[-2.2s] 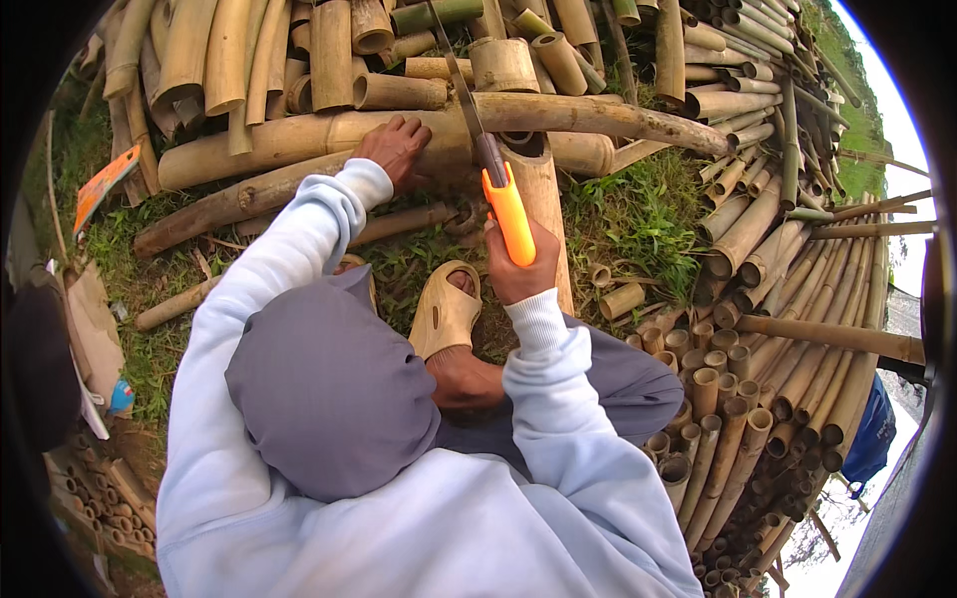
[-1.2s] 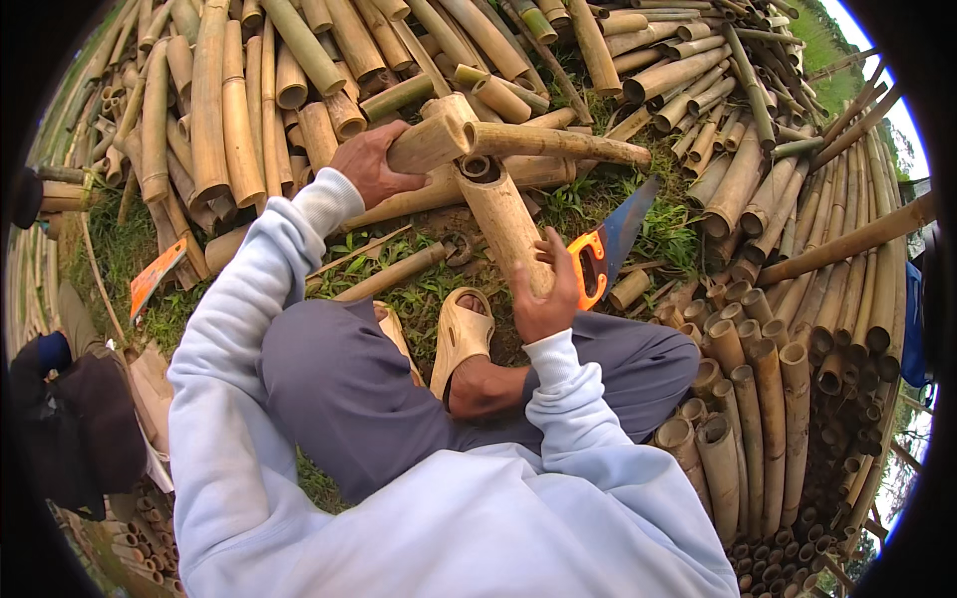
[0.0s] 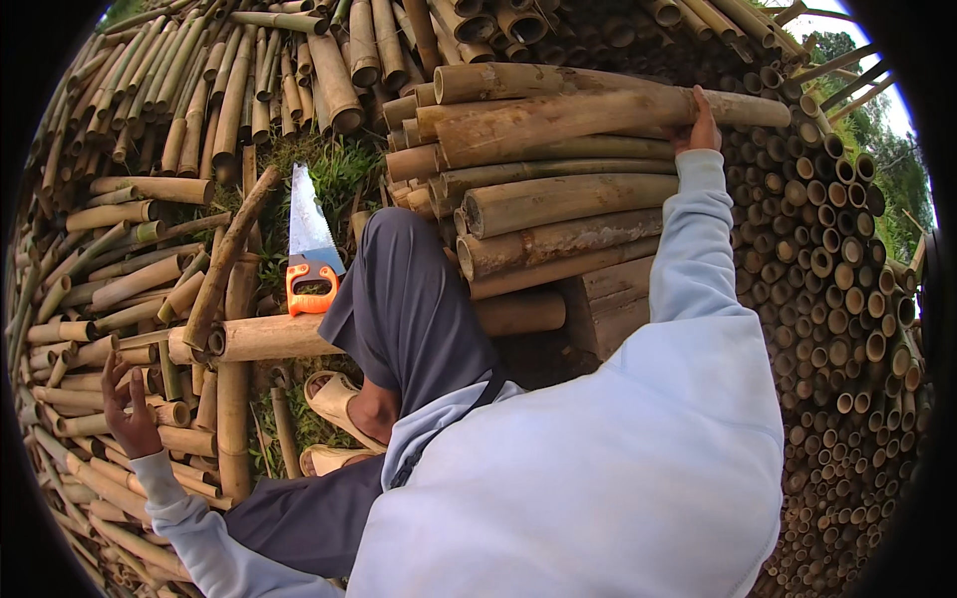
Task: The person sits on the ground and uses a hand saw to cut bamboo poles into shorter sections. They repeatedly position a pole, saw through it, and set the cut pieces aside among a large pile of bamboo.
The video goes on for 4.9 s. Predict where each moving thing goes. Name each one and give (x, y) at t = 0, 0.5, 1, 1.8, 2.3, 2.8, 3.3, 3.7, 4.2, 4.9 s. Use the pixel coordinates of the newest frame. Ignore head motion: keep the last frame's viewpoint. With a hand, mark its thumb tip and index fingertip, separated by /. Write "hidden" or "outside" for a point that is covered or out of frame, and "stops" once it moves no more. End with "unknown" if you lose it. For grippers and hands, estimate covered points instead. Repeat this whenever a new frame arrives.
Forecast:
medium-length brown bamboo section: (606, 118) (592, 152) (601, 158) (590, 157) stops
short mottled bamboo section: (230, 254) (230, 254) (230, 254) (231, 244) (56, 352) hidden hidden hidden hidden hidden
left hand: (131, 371)/(112, 349) (147, 376)/(131, 357) (143, 364)/(139, 383) (223, 318)/(208, 320) (104, 414)/(104, 429) (171, 372)/(137, 327) (208, 421)/(189, 402) (192, 404)/(177, 393) (206, 374)/(195, 359) (286, 314)/(266, 290)
right hand: (693, 86)/(687, 94) (648, 139)/(662, 174) (646, 141)/(681, 151) (403, 273)/(396, 230) (405, 259)/(394, 223) (407, 266)/(395, 231) (398, 272)/(386, 240) (396, 270)/(384, 238) (306, 191)/(306, 177) (233, 153)/(242, 133)

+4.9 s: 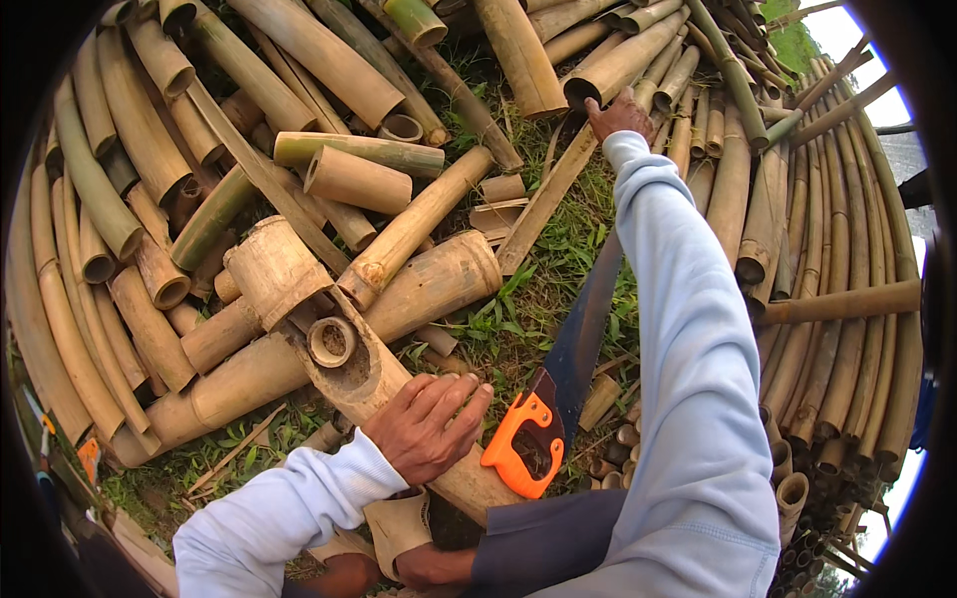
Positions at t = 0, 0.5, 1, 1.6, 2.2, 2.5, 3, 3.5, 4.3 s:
thick greenish-tan bamboo pole: (628, 58) (664, 70) (703, 119) (585, 456) (578, 421) (606, 450) (389, 516) hidden hidden
left hand: (469, 430)/(487, 390) (469, 427)/(482, 382) (464, 400)/(476, 362) (329, 487)/(273, 391) (362, 493)/(292, 411) (329, 511)/(283, 445) (202, 583)/(146, 538) (247, 596)/(197, 584) (188, 515)/(170, 486)
right hand: (592, 102)/(622, 102) (654, 124)/(663, 131) (644, 225)/(639, 231) (321, 463)/(319, 466) (385, 477)/(382, 459) (433, 438)/(438, 411) (333, 338)/(333, 300) (188, 501)/(193, 430) (573, 510)/(561, 506)

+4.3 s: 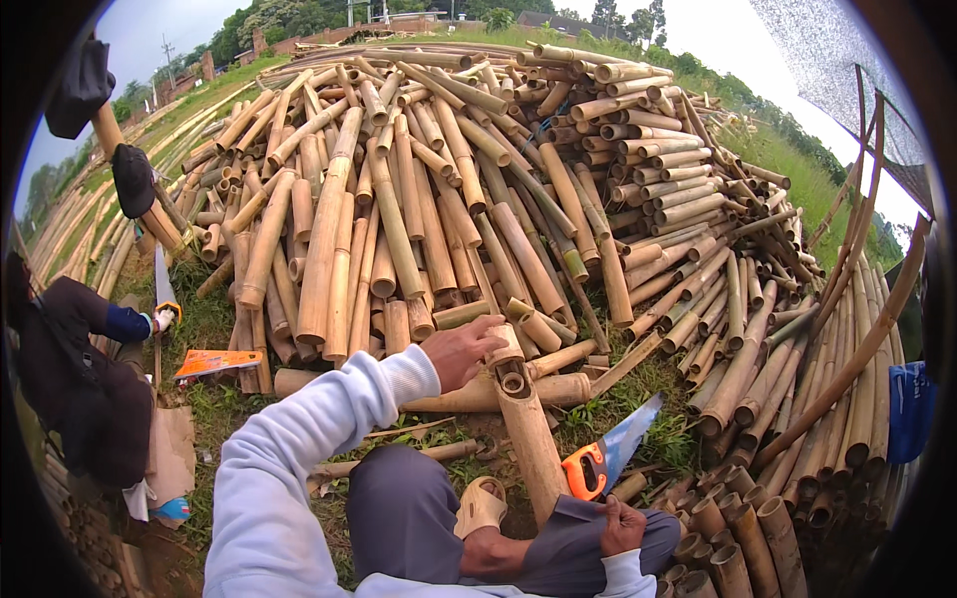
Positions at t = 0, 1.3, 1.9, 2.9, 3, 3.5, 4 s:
long slender orange-tan bamboo pole: (667, 305) (667, 305) (673, 298) (741, 307) (735, 314) (630, 358) (583, 340)
left hand: (478, 361)/(500, 340) (539, 436)/(551, 422) (576, 472)/(587, 444) (576, 457)/(585, 434) (576, 446)/(582, 428) (534, 409)/(507, 417) (403, 400)/(385, 375)
right hand: (608, 501)/(601, 502) (622, 442)/(625, 429) (635, 339)/(647, 339) (748, 362)/(750, 364) (720, 372)/(722, 375) (494, 432)/(499, 425) (484, 441)/(476, 464)

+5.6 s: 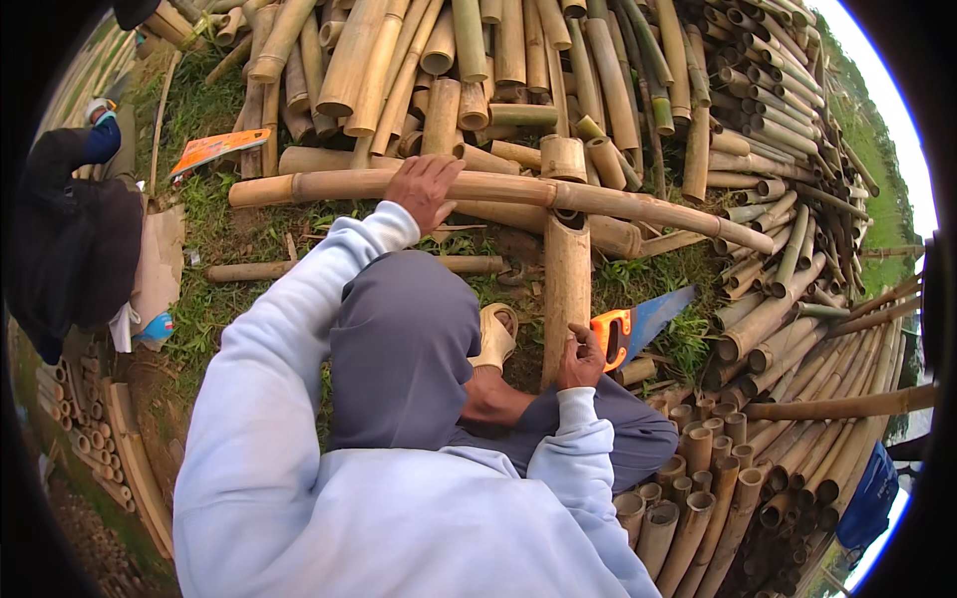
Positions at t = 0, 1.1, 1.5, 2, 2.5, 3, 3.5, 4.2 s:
long slender orange-tan bamboo pole: (501, 188) (592, 198) (618, 195) (657, 183) (676, 180) (547, 182) (480, 180) (507, 156)
left hand: (454, 203)/(463, 161) (449, 212)/(452, 175) (431, 210)/(436, 174) (380, 215)/(391, 191) (374, 214)/(379, 174) (362, 206)/(365, 170) (371, 192)/(376, 159) (504, 178)/(509, 147)
right hand: (571, 335)/(571, 324) (546, 333)/(551, 324) (565, 307)/(576, 296) (582, 183)/(581, 180) (553, 170)/(578, 184) (536, 198)/(543, 198) (587, 311)/(591, 296) (594, 339)/(607, 329)

